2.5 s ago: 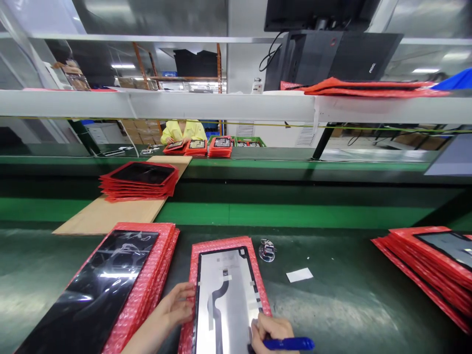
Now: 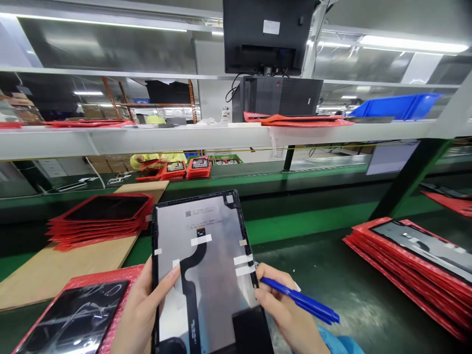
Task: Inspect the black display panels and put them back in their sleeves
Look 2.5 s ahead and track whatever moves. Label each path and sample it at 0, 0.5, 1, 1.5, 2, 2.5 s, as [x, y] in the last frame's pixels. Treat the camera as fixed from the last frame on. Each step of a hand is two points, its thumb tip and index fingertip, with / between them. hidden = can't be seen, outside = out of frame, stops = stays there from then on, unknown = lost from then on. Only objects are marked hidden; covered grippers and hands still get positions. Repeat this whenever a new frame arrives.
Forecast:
blue pen: [301, 300] [290, 290] [287, 297] [287, 270] [285, 294] [305, 300]
black display panel: [206, 285] [202, 279] [208, 281] [216, 272] [220, 264] [235, 264]
clear protective film: hidden hidden hidden [216, 272] [218, 262] [204, 238]
left hand: [182, 258]/[170, 238] [176, 258]/[167, 241] [185, 266]/[175, 245] [207, 287]/[220, 279] [228, 323]/[238, 322] [179, 260]/[177, 267]
right hand: [252, 290]/[253, 286] [248, 274]/[246, 279] [241, 270]/[250, 294] [275, 258]/[250, 247] [265, 290]/[247, 254] [284, 297]/[262, 251]

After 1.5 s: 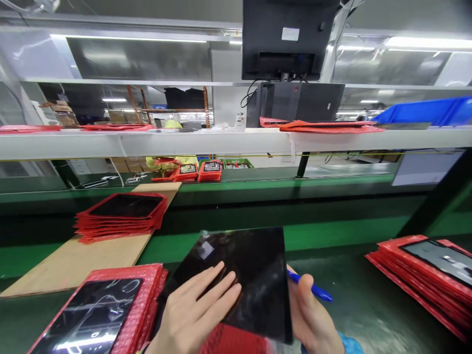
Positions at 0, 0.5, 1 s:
blue pen: [310, 286] [308, 313] [333, 323]
black display panel: [232, 280] [236, 272] [252, 274]
clear protective film: [232, 280] [235, 270] [220, 243]
left hand: [223, 296]/[237, 288] [247, 338]/[256, 338] [196, 264]/[193, 270]
right hand: [296, 272]/[266, 256] [286, 306]/[263, 264] [309, 317]/[280, 262]

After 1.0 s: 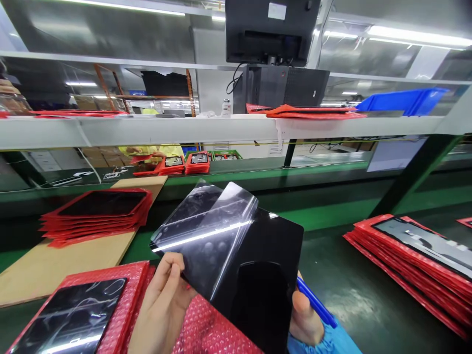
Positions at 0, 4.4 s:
blue pen: [316, 302] [294, 264]
black display panel: [240, 264] [245, 284]
clear protective film: [206, 236] [246, 293]
right hand: [295, 300]/[267, 249] [265, 253]/[277, 254]

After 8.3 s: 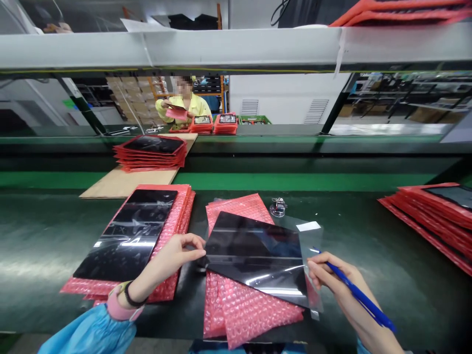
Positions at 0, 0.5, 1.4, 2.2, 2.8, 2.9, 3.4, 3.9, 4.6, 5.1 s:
blue pen: [357, 292] [351, 290] [347, 288] [347, 289] [344, 288] [344, 288] [337, 291] [332, 295] [324, 296] [335, 296]
clear protective film: [260, 261] [258, 260] [257, 260] [256, 260] [256, 259] [256, 259] [254, 257] [252, 254] [252, 254] [255, 256]
left hand: [206, 253]/[200, 254] [205, 257]/[200, 259] [205, 254]/[198, 258] [205, 255]/[200, 259] [205, 256]/[201, 258] [206, 256]/[201, 256] [204, 255]/[206, 240] [206, 255]/[206, 241] [209, 256]/[208, 241] [208, 253]/[211, 239]
right hand: [306, 260]/[311, 273] [303, 261]/[307, 271] [301, 260]/[307, 269] [299, 259]/[305, 271] [300, 260]/[304, 270] [299, 261]/[303, 268] [302, 264]/[301, 265] [300, 265]/[299, 266] [302, 265]/[297, 267] [303, 263]/[304, 270]

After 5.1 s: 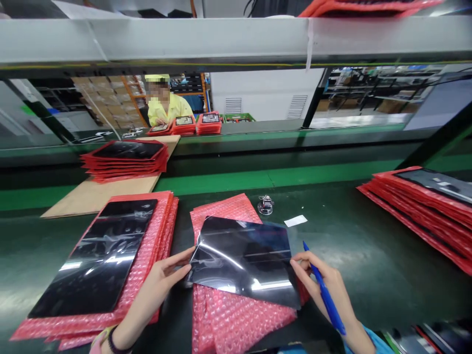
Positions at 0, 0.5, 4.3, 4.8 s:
blue pen: [324, 290] [329, 278] [247, 247] [241, 216]
black display panel: [244, 259] [244, 259] [173, 254] hidden
clear protective film: [244, 260] [247, 262] [172, 253] hidden
pink bubble-wrap sleeve: [240, 300] [240, 300] [219, 268] hidden
left hand: [193, 264]/[197, 248] [192, 260]/[197, 243] [137, 258]/[137, 244] unknown
right hand: [292, 261]/[294, 267] [290, 255]/[299, 269] [231, 242]/[227, 234] [227, 206]/[223, 203]

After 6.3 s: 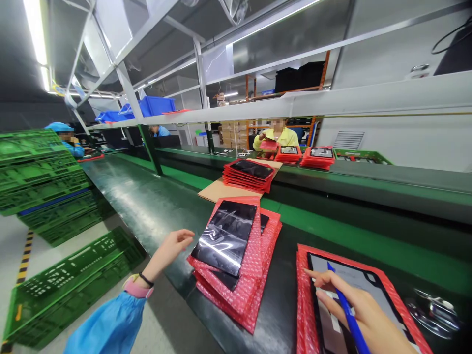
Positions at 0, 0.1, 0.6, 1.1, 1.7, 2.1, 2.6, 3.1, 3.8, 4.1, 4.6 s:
blue pen: [348, 312] [343, 310] [327, 302] [316, 296] [259, 201] [251, 198] [252, 203] [259, 195] [256, 193] [260, 188] [265, 182]
clear protective film: [227, 236] [227, 236] [227, 235] [226, 234] [239, 219] [223, 225] [227, 239] [227, 230] [226, 226] [228, 219] [233, 210]
left hand: [196, 236]/[198, 234] [196, 243]/[196, 243] [198, 248]/[198, 247] [200, 236]/[201, 238] [229, 205]/[222, 208] [195, 216]/[192, 221] [206, 252]/[199, 250] [195, 245]/[192, 244] [199, 247]/[190, 244] [205, 236]/[197, 234] [210, 227]/[191, 215]
right hand: [315, 289]/[315, 293] [311, 290]/[311, 292] [300, 286]/[297, 286] [288, 273]/[290, 276] [248, 197]/[247, 196] [241, 195]/[242, 197] [244, 203]/[244, 201] [244, 199]/[253, 194] [244, 197]/[251, 191] [246, 190]/[254, 186] [251, 183]/[258, 179]

